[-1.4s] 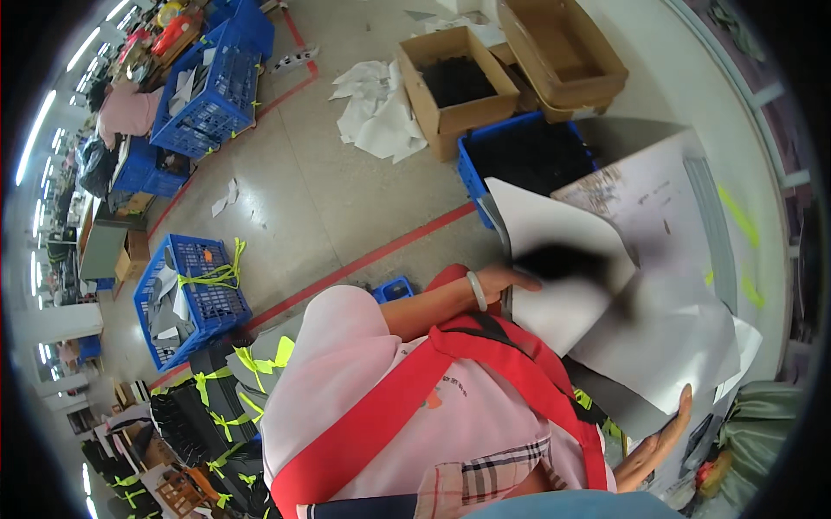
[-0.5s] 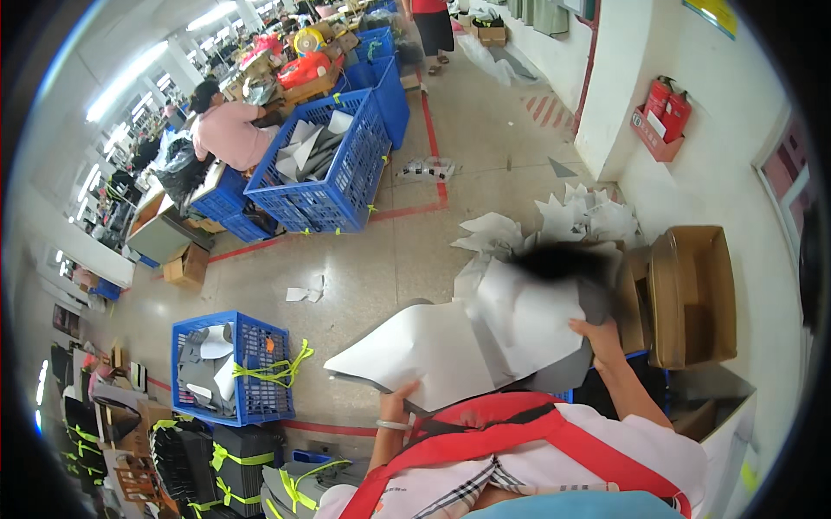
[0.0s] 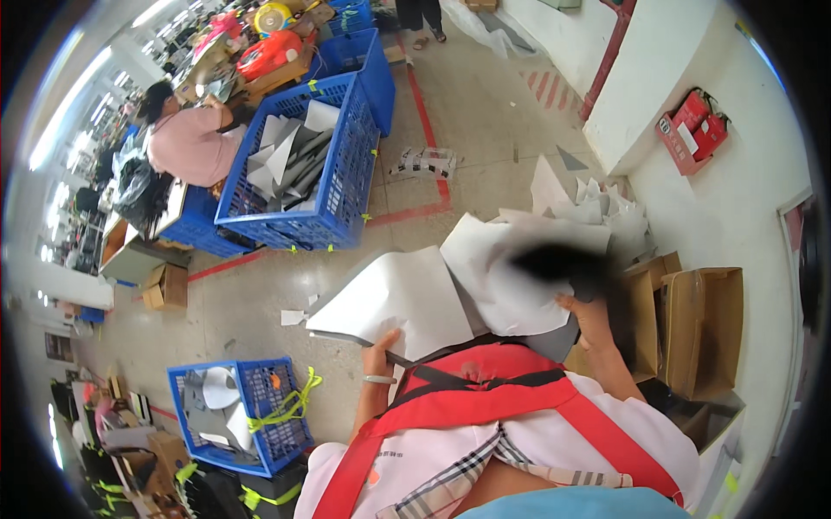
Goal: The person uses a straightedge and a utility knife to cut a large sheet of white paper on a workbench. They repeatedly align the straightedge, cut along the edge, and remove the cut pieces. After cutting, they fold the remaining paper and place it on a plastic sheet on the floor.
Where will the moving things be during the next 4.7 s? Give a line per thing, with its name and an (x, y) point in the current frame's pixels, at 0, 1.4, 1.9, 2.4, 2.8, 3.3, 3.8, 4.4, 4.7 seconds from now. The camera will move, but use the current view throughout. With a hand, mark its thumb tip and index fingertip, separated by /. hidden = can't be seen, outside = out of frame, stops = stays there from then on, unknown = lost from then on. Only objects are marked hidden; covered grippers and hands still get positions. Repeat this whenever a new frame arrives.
stack of white-backed gray sheets: (461, 292) (490, 57) (487, 32) (485, 18) (480, 7) outside outside outside outside
left hand: (396, 331)/(388, 318) (454, 64)/(452, 67) (462, 36)/(459, 38) (464, 21)/(462, 24) (460, 7)/(458, 10) outside/(450, 2) outside outside outside
right hand: (556, 299)/(565, 276) (535, 55)/(544, 61) (527, 23)/(532, 27) (517, 6)/(523, 11) outside/(514, 1) outside outside outside/(513, 1) outside/(515, 7)

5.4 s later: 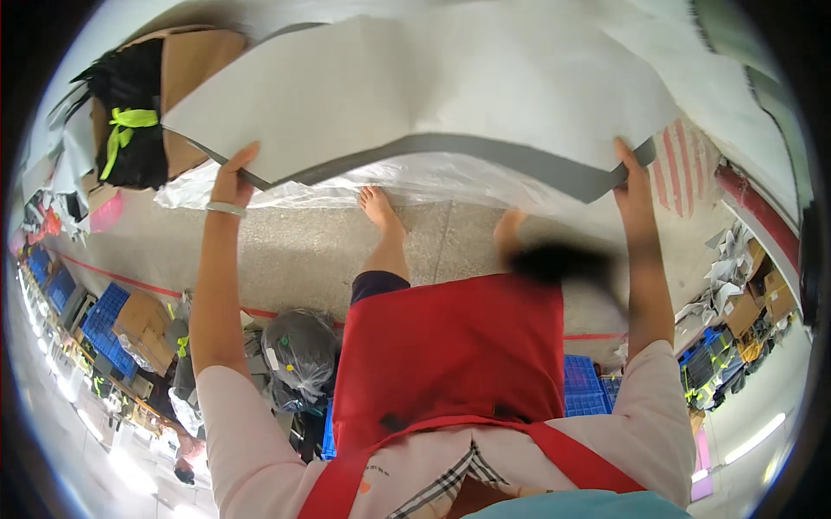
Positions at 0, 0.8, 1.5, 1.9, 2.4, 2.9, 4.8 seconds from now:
stack of white-backed gray sheets: (422, 91) (444, 86) (439, 87) (454, 87) (442, 92) (418, 79) (418, 79)
left hand: (256, 144)/(255, 133) (365, 126)/(360, 95) (364, 132)/(360, 96) (368, 132)/(361, 94) (359, 138)/(355, 102) (403, 174)/(380, 145) unknown
right hand: (616, 139)/(614, 132) (588, 102)/(587, 100) (574, 106)/(579, 111) (594, 89)/(591, 88) (590, 94)/(600, 96) (515, 183)/(523, 179) (616, 378)/(610, 372)

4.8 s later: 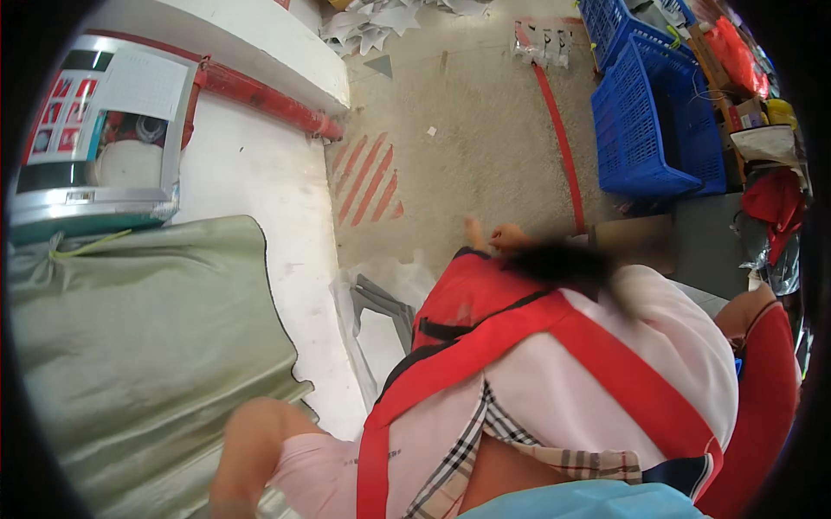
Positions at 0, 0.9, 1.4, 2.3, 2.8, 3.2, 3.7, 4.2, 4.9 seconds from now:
left hand: (244, 469)/(248, 465) outside outside outside outside outside outside unknown
right hand: (490, 242)/(492, 244) (610, 152)/(612, 156) (579, 30)/(579, 32) outside/(560, 1) outside outside outside outside outside

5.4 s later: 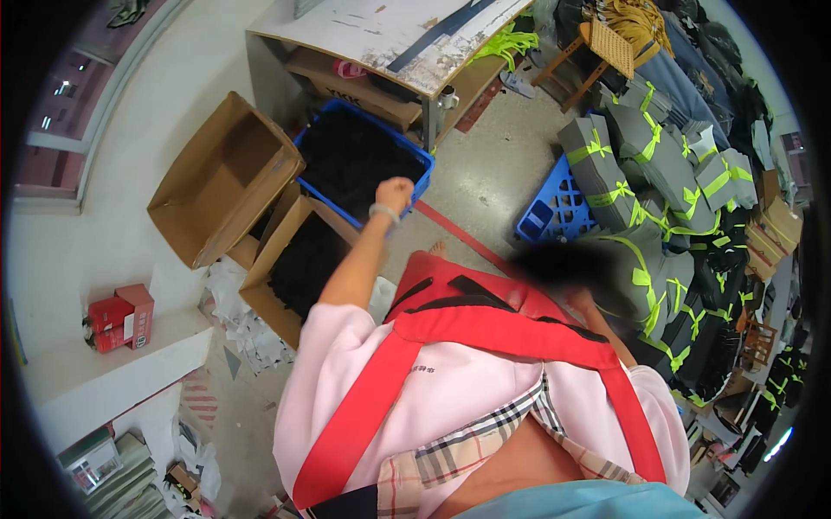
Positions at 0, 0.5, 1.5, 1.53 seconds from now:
left hand: (423, 185)/(425, 187) (448, 74)/(442, 65) (412, 77)/(400, 63) (418, 70)/(405, 58)
right hand: (571, 296)/(569, 295) (571, 245)/(572, 245) (577, 139)/(575, 140) (575, 139)/(573, 141)

